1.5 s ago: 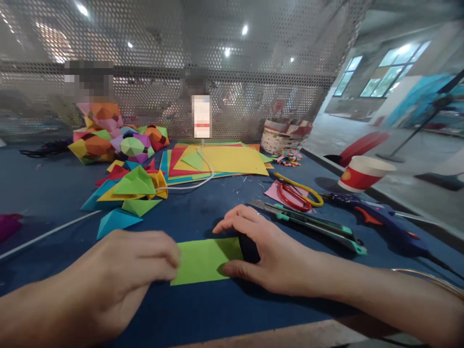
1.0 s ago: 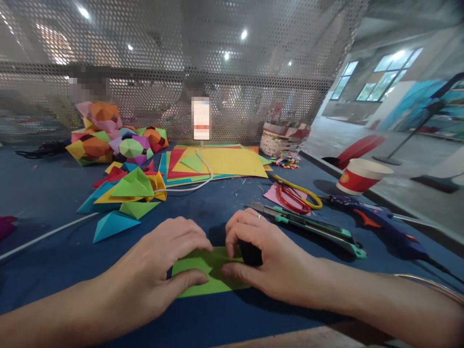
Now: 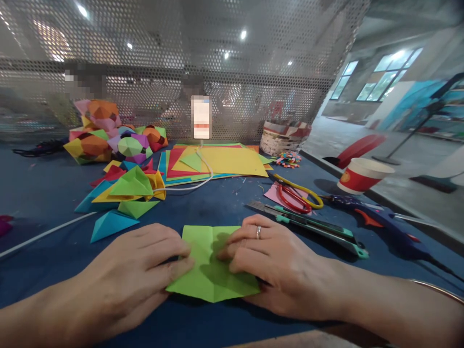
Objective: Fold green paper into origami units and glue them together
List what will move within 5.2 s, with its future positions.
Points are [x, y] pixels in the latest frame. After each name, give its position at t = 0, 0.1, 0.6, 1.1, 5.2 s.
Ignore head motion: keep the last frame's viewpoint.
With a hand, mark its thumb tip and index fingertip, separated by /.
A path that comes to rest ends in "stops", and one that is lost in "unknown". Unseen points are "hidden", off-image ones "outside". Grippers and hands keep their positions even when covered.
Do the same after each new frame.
green origami paper being folded: [211, 263] [209, 260] [210, 258] [208, 260] [222, 248]
left hand: [165, 266]/[196, 270] [170, 274]/[188, 285] [182, 244]/[162, 276] [178, 249]/[162, 278] unknown
right hand: [233, 279]/[234, 283] [226, 287]/[235, 282] [213, 254]/[232, 254] [225, 249]/[239, 252] [225, 290]/[217, 226]

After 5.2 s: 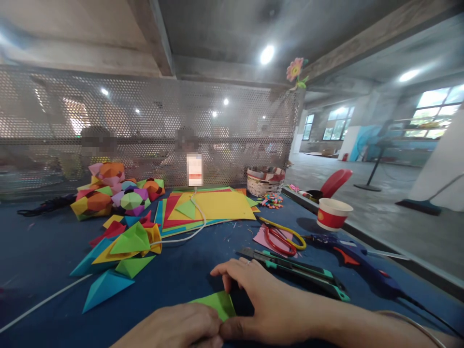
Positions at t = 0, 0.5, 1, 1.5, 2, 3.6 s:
green origami paper being folded: [216, 305] [206, 319] [201, 324] [203, 322] [203, 322] [204, 316]
right hand: outside/[211, 279] outside/[212, 282] outside/[211, 288] outside/[215, 295] outside/[210, 295] [223, 324]/[221, 336]

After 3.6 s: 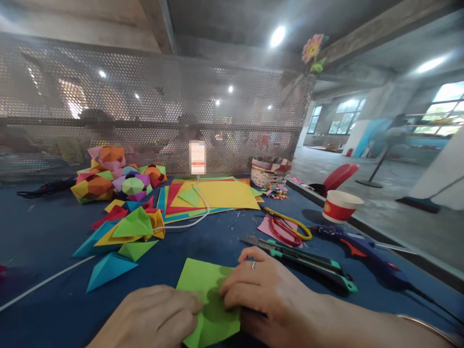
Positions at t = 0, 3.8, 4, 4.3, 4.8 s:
green origami paper being folded: [209, 300] [207, 307] [201, 329] [199, 321] [205, 315]
right hand: [229, 308]/[227, 319] [239, 298]/[226, 302] [243, 309]/[215, 338] [241, 322]/[213, 345] [238, 318]/[212, 345]

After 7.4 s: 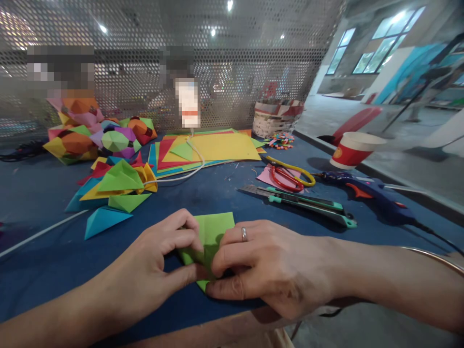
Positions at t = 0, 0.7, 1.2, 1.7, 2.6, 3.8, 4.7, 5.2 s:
green origami paper being folded: [208, 249] [207, 247] [204, 244] [201, 246] [202, 246] [199, 245] [204, 240] [213, 242]
left hand: [203, 260]/[197, 272] [200, 262]/[194, 268] [193, 247]/[181, 262] [188, 250]/[177, 262] [189, 247]/[176, 238] [150, 286]/[193, 273] [193, 308]/[222, 297] [191, 319]/[210, 291]
right hand: [236, 290]/[210, 298] [233, 291]/[202, 294] [231, 303]/[202, 303] [223, 310]/[201, 301] [228, 298]/[199, 301] [222, 317]/[200, 301] [226, 212]/[214, 200] [251, 233]/[217, 237]

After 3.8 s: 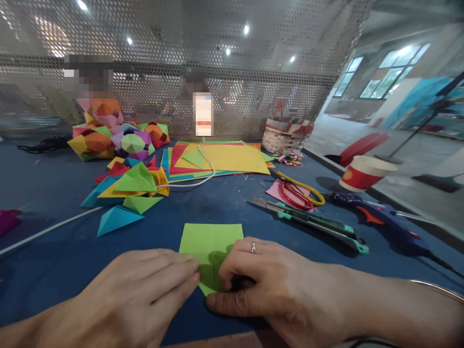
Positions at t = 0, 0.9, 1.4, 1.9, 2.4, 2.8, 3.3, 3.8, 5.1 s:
green origami paper being folded: [210, 255] [216, 250] [226, 253] [222, 265] [217, 266] [210, 264] [211, 264] [210, 261] [213, 262]
left hand: [160, 292]/[204, 284] [207, 320]/[232, 312] [203, 332]/[220, 305] [186, 279]/[203, 272] unknown
right hand: [232, 335]/[209, 314] [238, 224]/[226, 210] [264, 248]/[230, 248] [252, 256]/[235, 274] [234, 283]/[236, 280] [215, 270]/[229, 273] [213, 270]/[226, 270] [212, 270]/[227, 271] [224, 251]/[225, 236]

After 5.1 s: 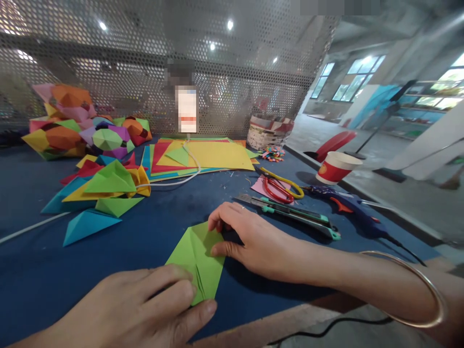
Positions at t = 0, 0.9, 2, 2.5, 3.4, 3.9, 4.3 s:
green origami paper being folded: [199, 261] [204, 256] [204, 242] [205, 241] stops
left hand: [192, 322]/[207, 310] [186, 313]/[202, 306] [171, 314]/[200, 278] [170, 310]/[202, 277] unknown
right hand: [210, 249]/[210, 234] [215, 228]/[200, 219] [220, 277]/[220, 279] [214, 253]/[225, 251] [205, 250]/[224, 244] [209, 255]/[222, 239] [219, 247]/[224, 225]

